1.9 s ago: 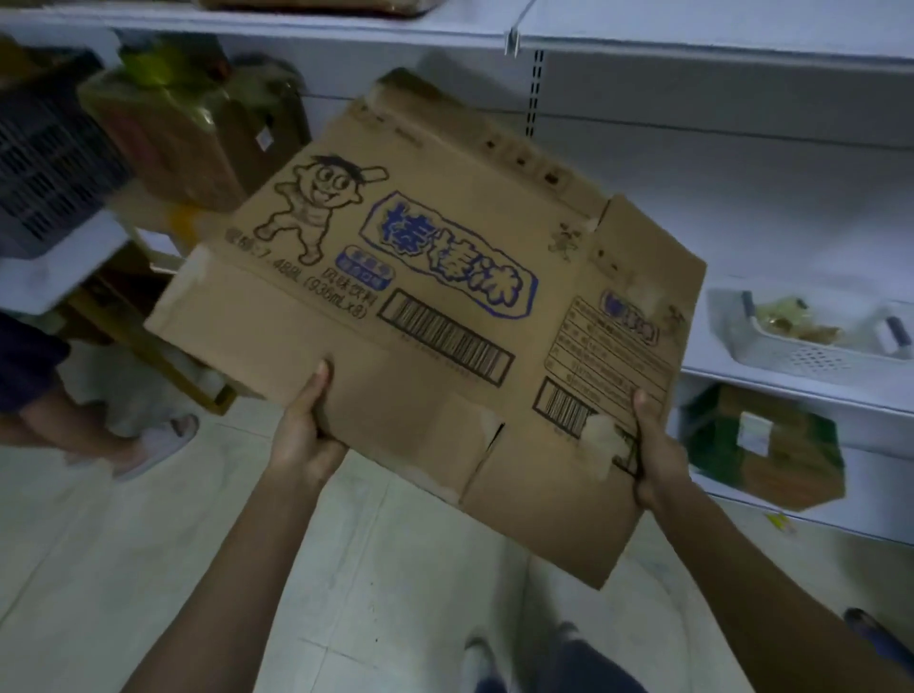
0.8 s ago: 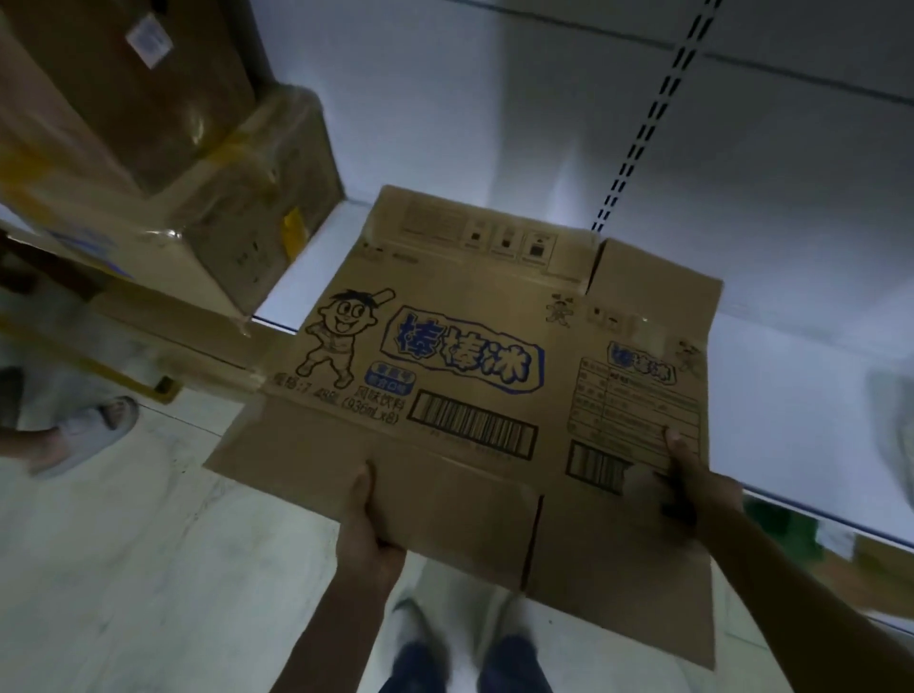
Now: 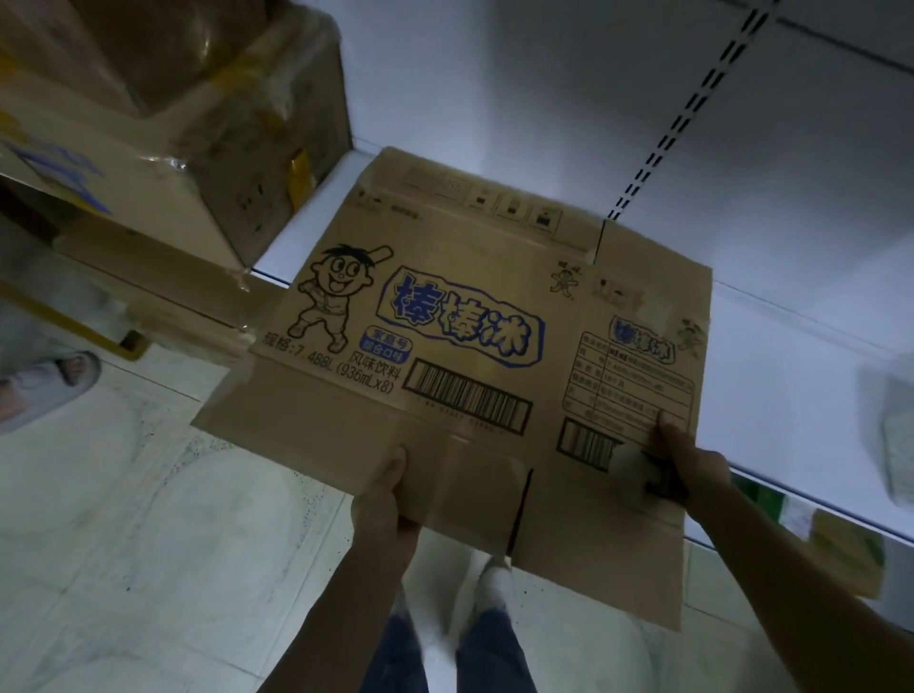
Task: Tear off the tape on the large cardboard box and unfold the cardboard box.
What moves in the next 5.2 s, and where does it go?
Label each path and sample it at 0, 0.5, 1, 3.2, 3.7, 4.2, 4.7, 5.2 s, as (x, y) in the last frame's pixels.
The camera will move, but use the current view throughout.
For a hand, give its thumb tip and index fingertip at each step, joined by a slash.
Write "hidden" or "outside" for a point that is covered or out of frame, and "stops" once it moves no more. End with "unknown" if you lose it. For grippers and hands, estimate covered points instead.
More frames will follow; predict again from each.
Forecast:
large flattened cardboard box with blue print: (474, 369) (471, 372) (467, 376) (371, 574) (374, 557) (406, 487) (471, 387) (465, 381)
small torn cardboard piece with white label: hidden hidden hidden hidden hidden (503, 147) (472, 318) (475, 309)

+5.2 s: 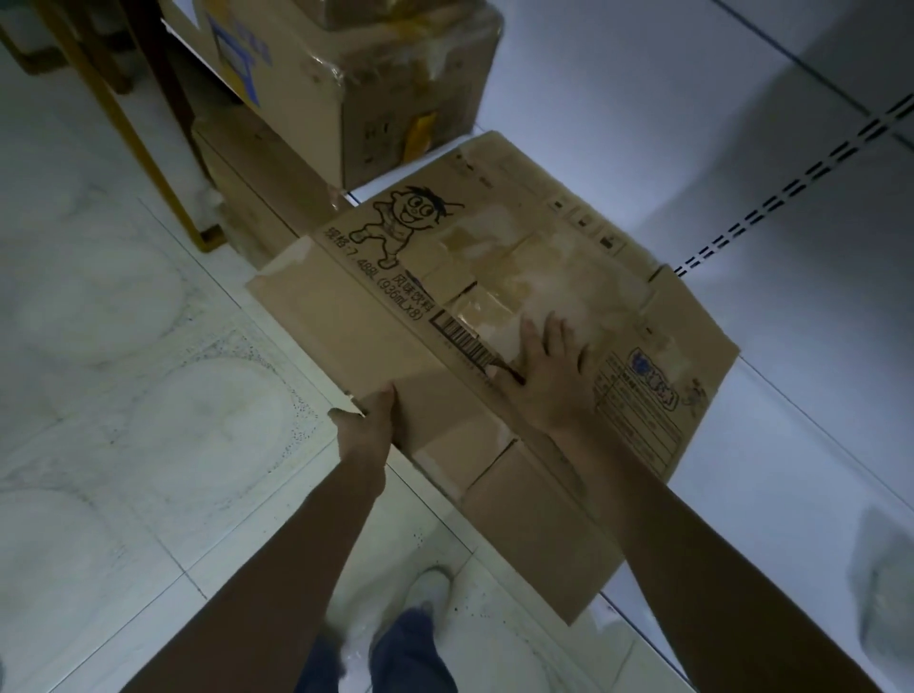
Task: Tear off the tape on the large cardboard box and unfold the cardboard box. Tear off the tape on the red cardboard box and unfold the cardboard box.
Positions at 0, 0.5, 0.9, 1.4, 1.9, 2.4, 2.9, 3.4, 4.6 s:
large flattened cardboard box with blue print: (493, 350) (501, 361) outside stops
left hand: (388, 385)/(334, 411) (448, 398)/(456, 306) unknown
right hand: (493, 362)/(531, 311) (510, 361)/(559, 284) unknown

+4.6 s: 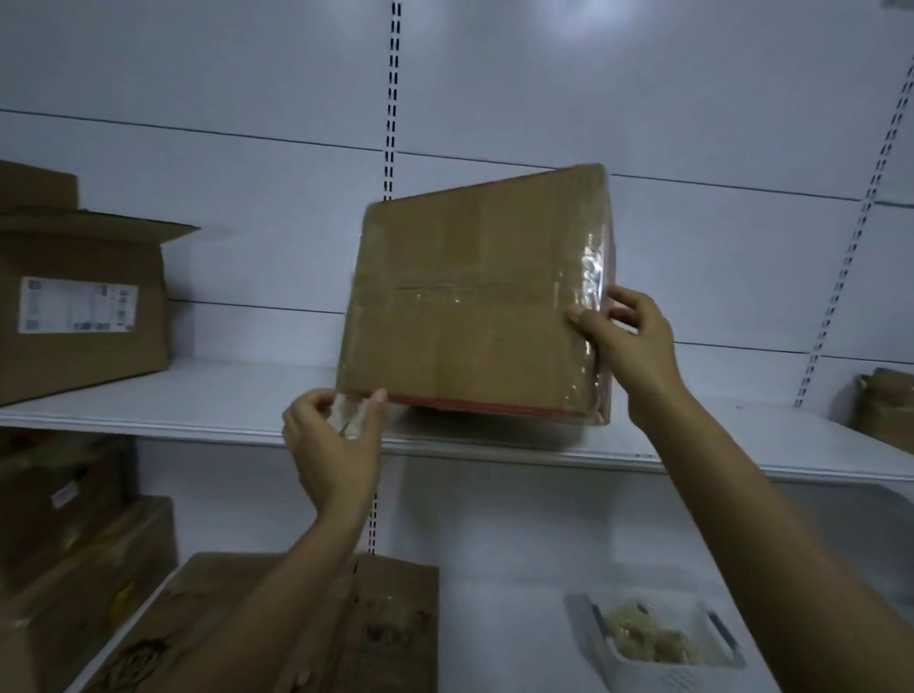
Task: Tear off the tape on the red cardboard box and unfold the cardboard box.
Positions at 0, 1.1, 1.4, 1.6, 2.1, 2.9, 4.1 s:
red and brown cardboard box: (478, 297) (547, 344) (538, 338) (534, 336) (543, 333) (548, 339) (545, 341)
strip of clear packing tape: (347, 407) (435, 401) (435, 425) (435, 424) (439, 436) (441, 406) (437, 396)
left hand: (378, 389)/(336, 387) (438, 435)/(424, 412) (420, 453)/(421, 425) (421, 443)/(414, 437) (425, 451)/(439, 463) (420, 328)/(431, 321) (430, 337)/(435, 338)
right hand: (570, 308)/(603, 287) (465, 277)/(504, 238) (467, 279)/(505, 238) (474, 277)/(507, 237) (481, 278)/(511, 234) (502, 279)/(528, 240) (501, 279)/(521, 237)

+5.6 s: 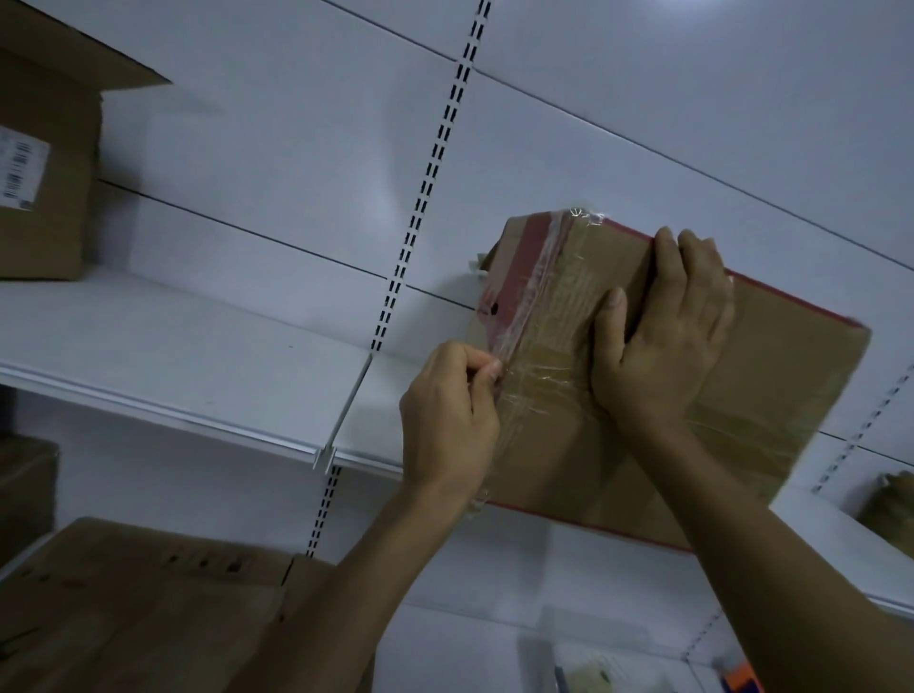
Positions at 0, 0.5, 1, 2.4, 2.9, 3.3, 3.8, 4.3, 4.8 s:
red and brown cardboard box: (657, 379) (656, 381) (647, 377) (663, 393) (662, 388) (662, 386) (660, 386) (637, 382) (641, 383)
strip of clear packing tape: (497, 421) (482, 435) (469, 451) (450, 425) (449, 434) (446, 420) (449, 429) (505, 443) (480, 424)
left hand: (489, 359)/(490, 365) (477, 361)/(490, 367) (482, 475)/(428, 503) (335, 441)/(289, 390) (559, 386)/(491, 362) (503, 341)/(489, 359) (510, 346)/(500, 393) (525, 375)/(507, 412) (512, 324)/(466, 313)
right hand: (626, 286)/(678, 229) (637, 287)/(687, 233) (624, 282)/(677, 231) (627, 284)/(673, 234) (623, 284)/(672, 232) (622, 284)/(671, 232) (622, 283)/(672, 231) (641, 291)/(689, 238) (657, 255)/(662, 242)

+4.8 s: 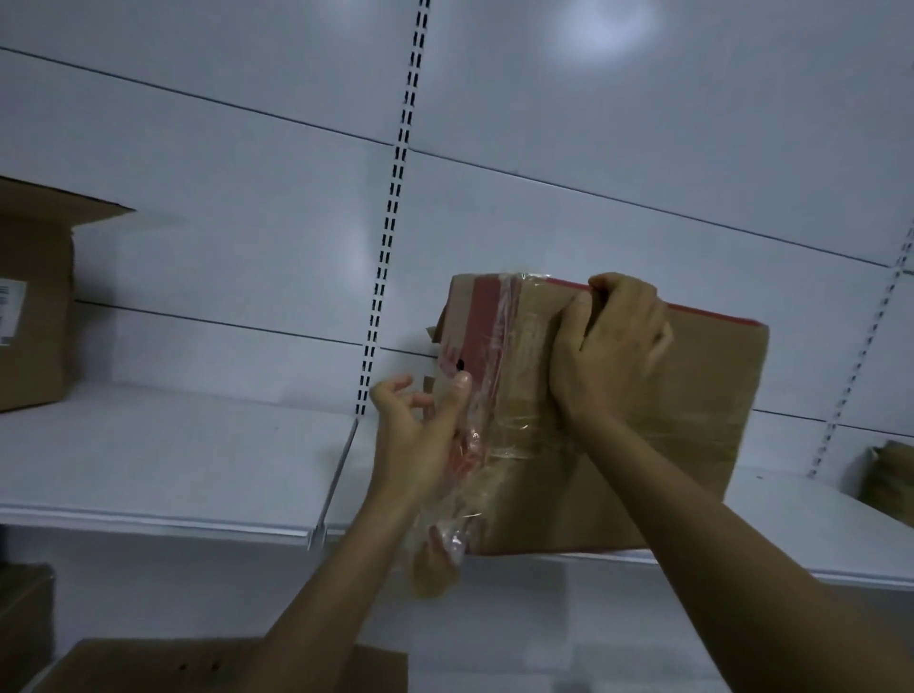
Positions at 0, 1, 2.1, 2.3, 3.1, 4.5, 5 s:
strip of clear packing tape: (460, 479) (452, 451) (454, 441) (457, 441) (457, 429) (463, 469) (459, 462)
left hand: (468, 385)/(431, 374) (511, 216)/(495, 228) (496, 264)/(491, 275) (500, 263)/(489, 281) (529, 254)/(502, 274) (495, 378)/(495, 344) (500, 380)/(446, 292)
right hand: (589, 298)/(592, 285) (563, 301)/(573, 286) (561, 308)/(574, 283) (560, 307)/(573, 282) (562, 308)/(575, 284) stops

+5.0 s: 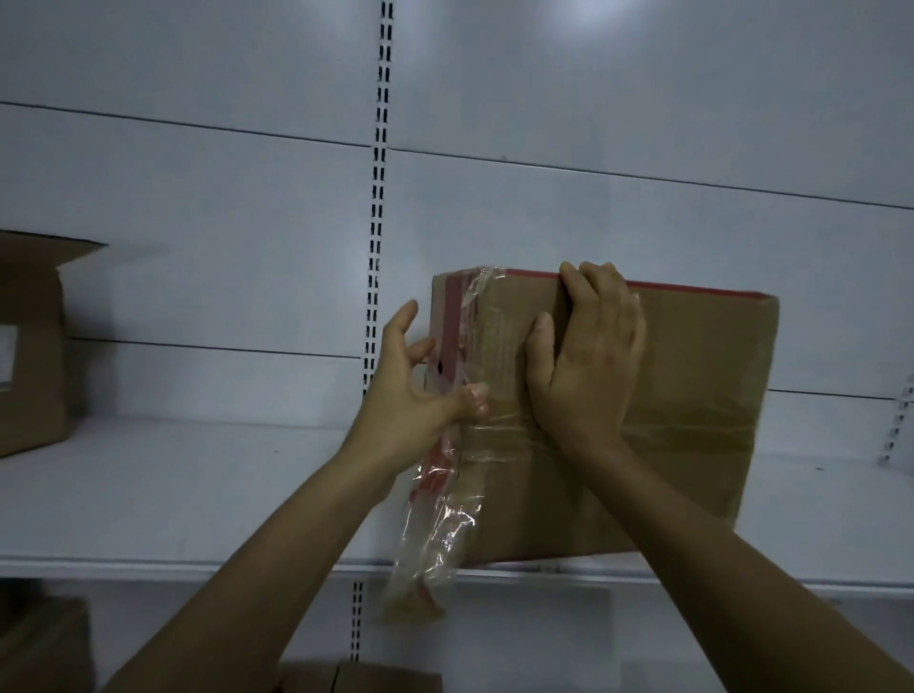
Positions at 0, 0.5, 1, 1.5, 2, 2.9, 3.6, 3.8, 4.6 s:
red and brown cardboard box: (600, 417) (631, 415) (636, 417) (556, 405) (461, 373) (487, 371) (476, 366) (475, 364) (468, 384)
strip of clear packing tape: (446, 486) (441, 489) (444, 490) (441, 416) (435, 382) (436, 373) (452, 371) (448, 377) (458, 395)
left hand: (487, 389)/(422, 296) (456, 366)/(425, 373) (359, 331)/(376, 316) (464, 245)/(496, 266) (435, 259)/(480, 276) (439, 258)/(483, 268) (432, 258)/(482, 277) (434, 259)/(483, 275) (433, 261)/(470, 269)
right hand: (550, 309)/(572, 268) (546, 316)/(564, 266) (545, 313)/(561, 268) (484, 271)/(504, 256) (430, 256)/(470, 329) (458, 197)/(492, 242) (481, 260)/(478, 267) (510, 233)/(537, 271) (491, 260)/(479, 264)

